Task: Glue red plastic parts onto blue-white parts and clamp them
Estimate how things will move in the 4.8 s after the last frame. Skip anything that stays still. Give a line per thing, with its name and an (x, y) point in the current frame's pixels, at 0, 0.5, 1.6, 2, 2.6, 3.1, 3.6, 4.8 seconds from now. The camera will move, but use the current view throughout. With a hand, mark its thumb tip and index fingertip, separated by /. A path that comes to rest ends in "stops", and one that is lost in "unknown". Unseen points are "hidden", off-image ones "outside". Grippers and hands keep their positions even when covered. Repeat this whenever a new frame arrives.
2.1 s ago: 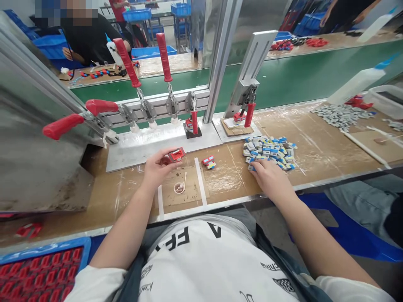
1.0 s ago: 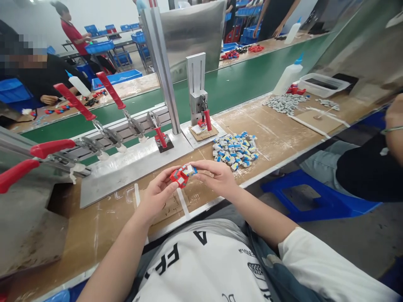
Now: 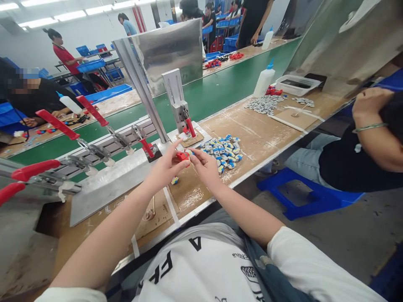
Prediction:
red plastic part: (181, 156) (179, 145) (176, 135) (178, 131) (185, 131) (189, 130) (185, 131) (187, 134)
blue-white plastic part: (188, 154) (185, 137) hidden hidden hidden hidden hidden hidden
red and blue-white assembly: (186, 130) hidden (194, 125) (204, 118) (205, 114) (206, 109) stops
red and blue-white assembly: (175, 180) (175, 180) (175, 180) (175, 180) (175, 180) (175, 180) (175, 180) (194, 108)
red-handled toggle clamp on upright bracket: (190, 127) (190, 127) (190, 127) (190, 127) (183, 90) (187, 114) (188, 125) (190, 130)
left hand: (189, 160)/(186, 147) (184, 134)/(181, 137) (185, 131)/(178, 132) (183, 133)/(179, 129) (191, 132)/(186, 129) (193, 133)/(188, 129) (177, 138)/(175, 132) (152, 149)/(152, 155)
right hand: (190, 155)/(186, 148) (193, 131)/(192, 130) (195, 133)/(193, 127) (204, 113)/(207, 114) (196, 78)/(192, 81) (190, 121)/(189, 121) (190, 138)/(189, 136) (194, 100)/(193, 104)

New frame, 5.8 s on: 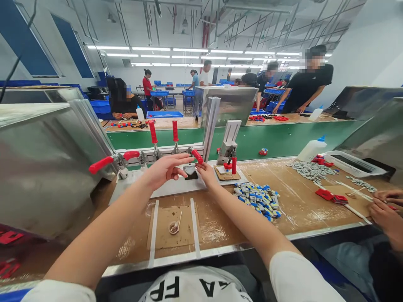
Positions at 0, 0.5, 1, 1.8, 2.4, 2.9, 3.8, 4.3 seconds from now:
red plastic part: hidden hidden (10, 290) (178, 190) (180, 198) (181, 199) (182, 198) (181, 193)
cotton swab: hidden hidden hidden hidden (190, 196) (188, 194) (189, 196) (183, 219)
right hand: (195, 167)/(196, 163) (213, 197)/(213, 196) (172, 226)/(183, 227) (174, 225)/(181, 228) (193, 191)/(199, 201) (190, 189)/(197, 199) (192, 191)/(199, 201) (207, 197)/(211, 197)

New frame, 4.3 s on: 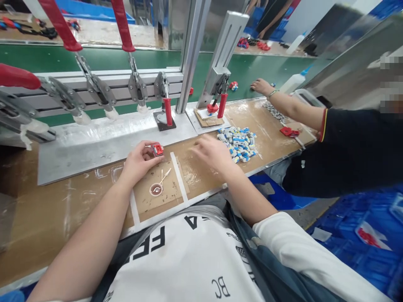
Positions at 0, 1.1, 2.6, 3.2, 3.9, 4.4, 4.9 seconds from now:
red plastic part: (157, 150) (165, 157) (168, 137) (156, 124) (162, 112) stops
small red-handled toggle clamp: (168, 112) (168, 112) (168, 112) (174, 107) (178, 106) (169, 106) (168, 112)
left hand: (166, 157)/(158, 145) (175, 167)/(166, 150) (174, 144)/(171, 133) (165, 127)/(158, 120) (168, 117)/(163, 111) (166, 118)/(163, 111) (162, 129)/(156, 116)
right hand: (190, 150)/(194, 147) (190, 138)/(180, 138) (167, 137)/(171, 134) (172, 99)/(172, 100) (174, 91)/(166, 92) (170, 118)/(164, 115) (166, 145)/(163, 135)

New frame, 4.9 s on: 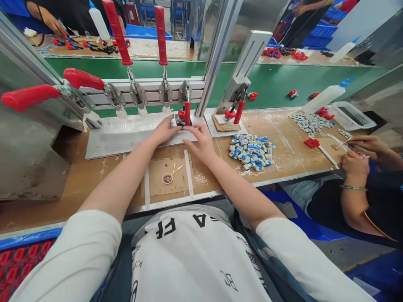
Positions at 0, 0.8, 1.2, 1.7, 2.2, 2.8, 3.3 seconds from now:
cotton swab: (178, 169) (172, 173) hidden hidden hidden (151, 150) (184, 128)
left hand: (181, 127)/(177, 115) (165, 145)/(163, 148) (174, 174)/(173, 176) (172, 174)/(170, 177) (172, 174)/(167, 176) (158, 151)/(153, 152) (184, 125)/(179, 122)
right hand: (182, 140)/(181, 131) (177, 170)/(181, 173) (174, 171)/(175, 173) (168, 170)/(172, 166) (168, 174)/(169, 162) (185, 154)/(185, 159) (181, 125)/(175, 136)

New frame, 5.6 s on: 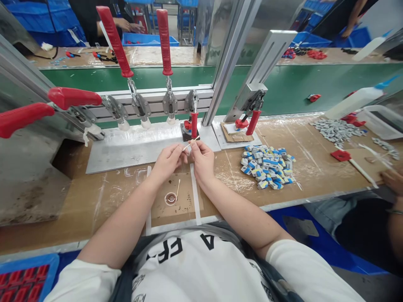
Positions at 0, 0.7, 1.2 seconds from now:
cotton swab: (191, 143) (196, 142) (179, 194)
left hand: (185, 146)/(186, 156) (186, 151)/(183, 157) (152, 128)/(152, 137)

